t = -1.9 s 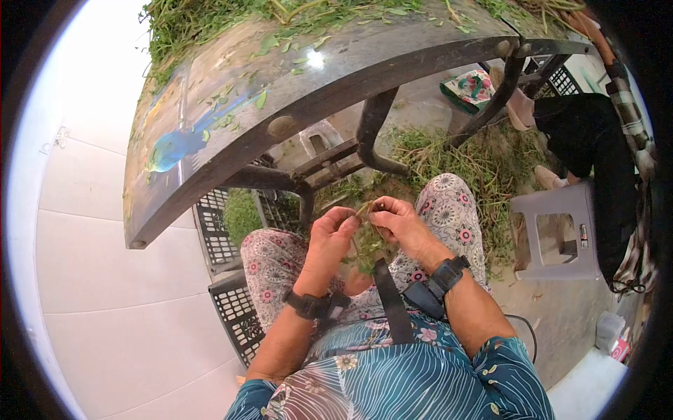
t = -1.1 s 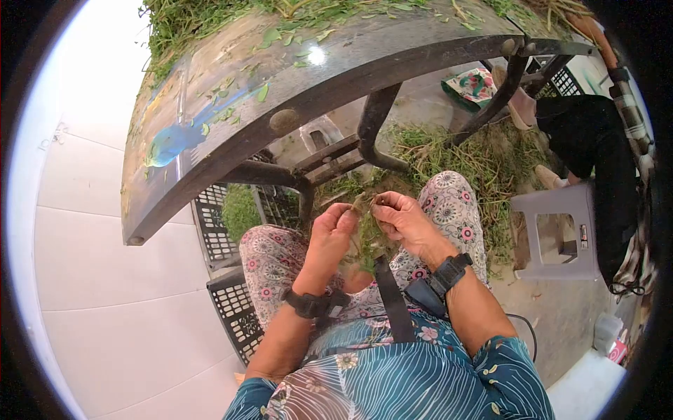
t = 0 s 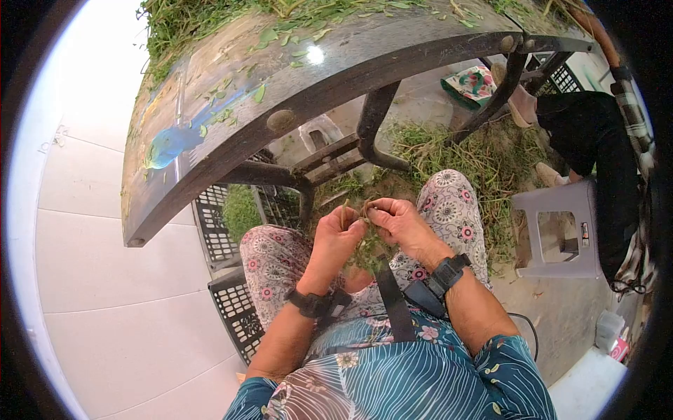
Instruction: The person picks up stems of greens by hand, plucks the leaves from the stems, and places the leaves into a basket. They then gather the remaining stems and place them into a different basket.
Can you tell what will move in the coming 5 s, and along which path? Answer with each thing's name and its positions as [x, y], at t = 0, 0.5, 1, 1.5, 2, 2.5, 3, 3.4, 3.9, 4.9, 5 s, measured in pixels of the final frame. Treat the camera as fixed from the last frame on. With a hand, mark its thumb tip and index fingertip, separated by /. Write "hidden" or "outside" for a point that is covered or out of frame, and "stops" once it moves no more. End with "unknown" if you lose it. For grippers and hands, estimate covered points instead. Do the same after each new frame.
small bunch of leafy greens: [368, 244] [365, 242] [369, 243] [369, 247] [376, 230] [372, 240] [375, 237] [400, 217] [372, 237] [375, 246] [370, 238]
bare stem pieces: hidden hidden hidden hidden [321, 199] [342, 210] [339, 201] [313, 200] [325, 204] [336, 211] [336, 212]
left hand: [362, 223]/[360, 223] [357, 216]/[358, 216] [357, 216]/[356, 218] [359, 222]/[355, 222] [331, 200]/[337, 203] [352, 213]/[357, 214] [356, 210]/[359, 214] [312, 197]/[318, 200] [337, 198]/[339, 201] [339, 208]/[345, 213] [340, 205]/[345, 210]
right hand: [368, 209]/[364, 210] [367, 218]/[362, 218] [366, 226]/[363, 227] [370, 228]/[367, 225] [388, 194]/[381, 197] [368, 225]/[360, 217] [375, 210]/[368, 210] [397, 187]/[390, 191] [365, 232]/[358, 218] [371, 226]/[359, 223] [386, 223]/[374, 206]

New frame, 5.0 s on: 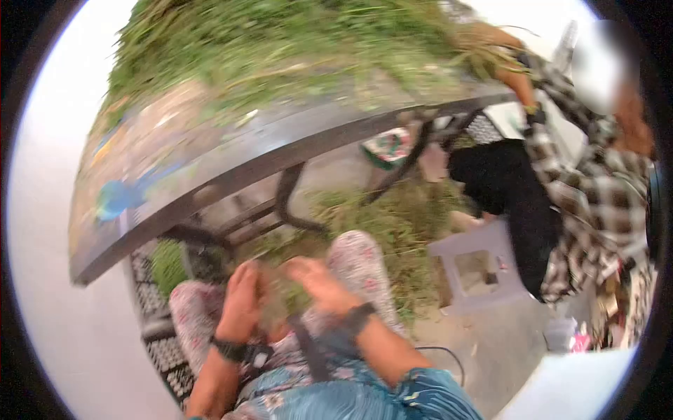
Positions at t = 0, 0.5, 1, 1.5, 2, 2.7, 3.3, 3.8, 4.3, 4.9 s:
small bunch of leafy greens: [282, 292] [280, 293] [278, 288] [271, 289] [274, 292] [291, 281] [271, 279] [229, 306] [232, 295] [239, 296]
bare stem pieces: [252, 270] [251, 278] [252, 277] [250, 267] [254, 270] [245, 288] [167, 325] hidden hidden hidden
left hand: [255, 264]/[259, 268] [248, 265]/[259, 262] [244, 263]/[251, 264] [252, 265]/[258, 261] [261, 266]/[268, 264] [240, 268]/[247, 267] [156, 306]/[162, 302] [150, 359]/[148, 350] [237, 298]/[243, 280] [243, 298]/[246, 295]
right hand: [294, 279]/[284, 264] [272, 278]/[270, 278] [276, 275]/[274, 268] [269, 276]/[265, 269] [262, 289]/[259, 278] [287, 265]/[284, 261] [270, 265]/[272, 253] [217, 294]/[217, 286] [220, 270]/[222, 272] [240, 268]/[238, 269]

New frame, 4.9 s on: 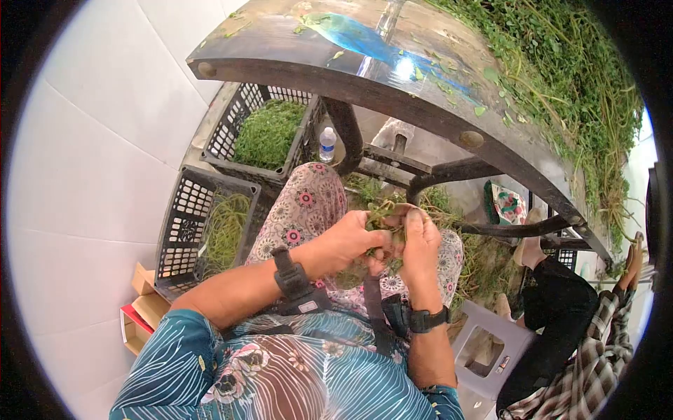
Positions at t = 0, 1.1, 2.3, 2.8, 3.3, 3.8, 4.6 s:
small bunch of leafy greens: [385, 231] [395, 229] [392, 234] [401, 232] [403, 218] [396, 230] [417, 234]
left hand: [395, 237]/[395, 236] [397, 231]/[394, 233] [395, 232]/[401, 236] [405, 244]/[404, 250] [407, 219]/[410, 223] [403, 235]/[405, 238] [415, 253]/[405, 262]
right hand: [412, 210]/[400, 206] [426, 220]/[424, 219] [418, 232]/[413, 227] [425, 225]/[416, 223] [437, 226]/[436, 223] [458, 229]/[454, 226] [454, 232]/[450, 232]

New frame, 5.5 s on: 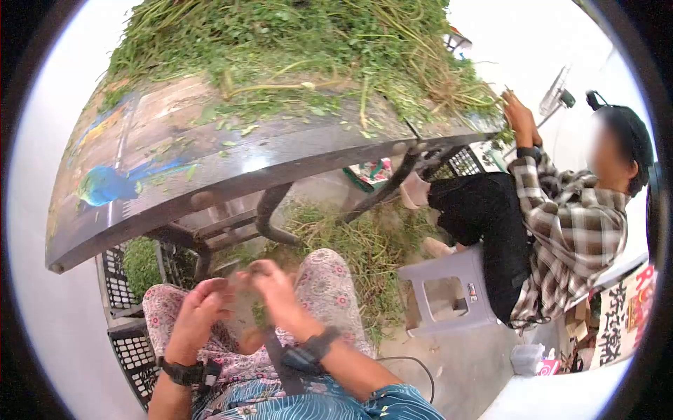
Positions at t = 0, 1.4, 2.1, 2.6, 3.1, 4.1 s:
long leafy green stalk: [271, 90] [271, 90] [271, 90] [271, 90] [271, 90] [242, 43]
left hand: [219, 294]/[224, 283] [111, 305]/[118, 303] [126, 176]/[128, 185] [128, 171]/[130, 183] [122, 174]/[126, 183] [121, 177]/[123, 179]
right hand: [253, 274]/[246, 270] [301, 252]/[295, 248] [376, 260]/[371, 262] [375, 259]/[371, 258] [376, 241]/[372, 240] [263, 35]/[264, 36]

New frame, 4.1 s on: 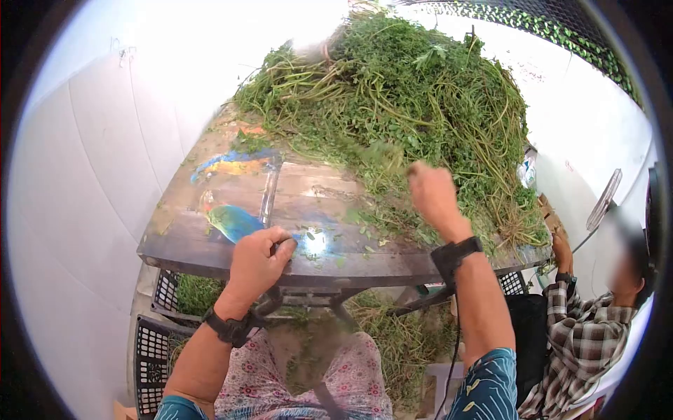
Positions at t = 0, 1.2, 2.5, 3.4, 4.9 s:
long leafy green stalk: [391, 168] [483, 303] [357, 364] [356, 340] [341, 344]
left hand: [291, 243]/[287, 243] [321, 279]/[323, 277] [351, 366]/[347, 363] [355, 347]/[355, 345] [347, 325]/[350, 325]
right hand: [413, 175]/[412, 173] [501, 349]/[499, 333] [366, 368]/[367, 355] [373, 326]/[371, 318] [353, 352]/[351, 341]

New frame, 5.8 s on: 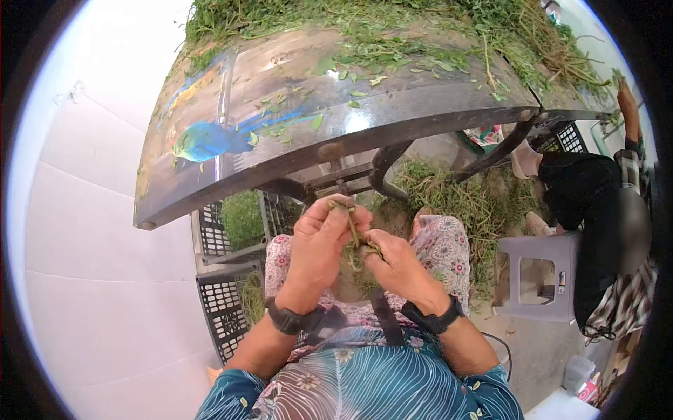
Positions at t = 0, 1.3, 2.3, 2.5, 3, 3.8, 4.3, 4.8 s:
long leafy green stalk: [355, 239] [408, 243] [428, 253] [416, 259] [425, 268] [430, 241] [446, 267] [537, 172]
loose leaf scraps: [389, 52] [389, 52] [389, 52] [389, 52] [386, 44] [333, 25] [281, 50] [196, 84]
left hand: [341, 208]/[349, 202] [385, 267]/[390, 254] [232, 207]/[225, 175] [246, 166]/[228, 122] [442, 92]/[441, 58] [402, 44]/[405, 26] [269, 49]/[272, 29] [216, 120]/[225, 93]
right hand: [367, 253]/[363, 240] [428, 212]/[417, 216] [483, 222]/[470, 222] [462, 225]/[453, 225] [463, 235]/[455, 235] [467, 211]/[457, 215] [477, 235]/[470, 239] [562, 167]/[549, 125]

